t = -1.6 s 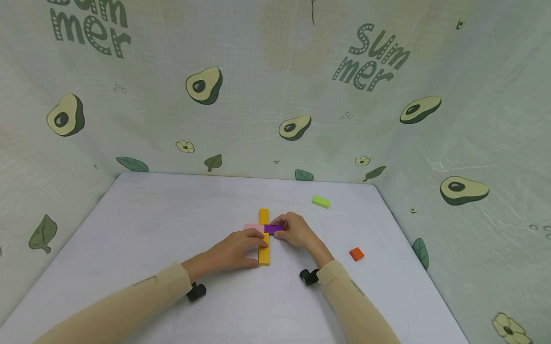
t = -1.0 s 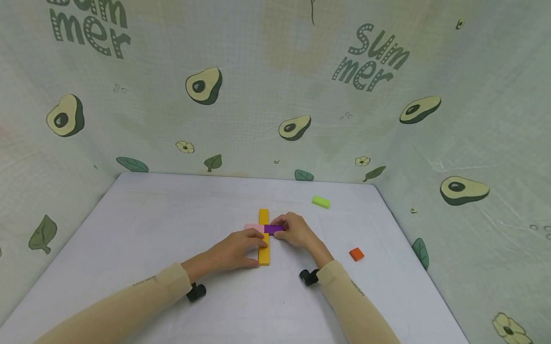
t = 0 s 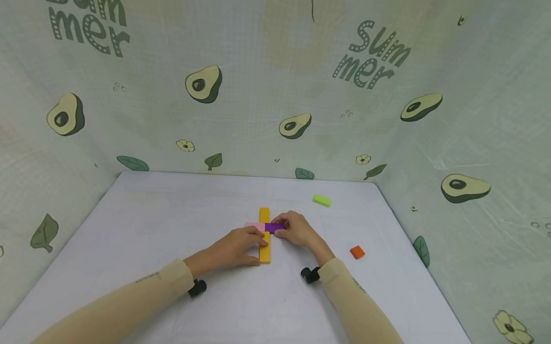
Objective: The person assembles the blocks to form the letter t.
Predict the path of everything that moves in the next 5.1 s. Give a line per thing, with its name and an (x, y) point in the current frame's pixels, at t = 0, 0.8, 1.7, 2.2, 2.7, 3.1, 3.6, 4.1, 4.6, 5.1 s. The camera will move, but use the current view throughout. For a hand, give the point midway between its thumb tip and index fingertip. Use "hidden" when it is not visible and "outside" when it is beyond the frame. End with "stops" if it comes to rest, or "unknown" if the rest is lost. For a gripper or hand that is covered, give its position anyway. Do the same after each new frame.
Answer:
small orange-red square block: (357, 252) (357, 252) (357, 252) (357, 252) (358, 253) (357, 253) (356, 254) (349, 255) (325, 261) (299, 269)
right hand: (274, 231) (274, 231) (323, 241) (355, 253) (362, 259) (363, 260) (363, 261) (354, 262) (329, 267) (301, 275)

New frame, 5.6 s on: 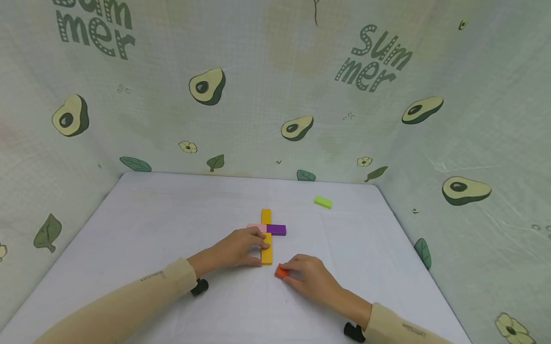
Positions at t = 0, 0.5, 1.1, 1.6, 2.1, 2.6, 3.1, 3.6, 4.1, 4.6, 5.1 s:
small orange-red square block: (282, 272) (276, 274) (273, 274) stops
right hand: (283, 278) (278, 280) (273, 280) (271, 279) (270, 279) (270, 279) (271, 279) (271, 278) (293, 255) (320, 216) (329, 204)

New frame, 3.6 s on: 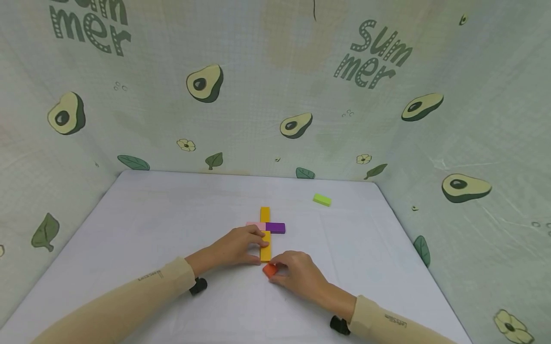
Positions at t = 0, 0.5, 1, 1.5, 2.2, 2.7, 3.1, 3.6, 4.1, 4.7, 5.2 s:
lime green rectangular block: (322, 200) (322, 200) (322, 200) (322, 200) (322, 199) (321, 200) (320, 204) (317, 216) (313, 232) (307, 254) (299, 268)
right hand: (270, 276) (292, 253) (320, 214) (329, 201) (327, 201) (328, 202) (326, 206) (324, 218) (319, 237) (312, 260) (303, 274)

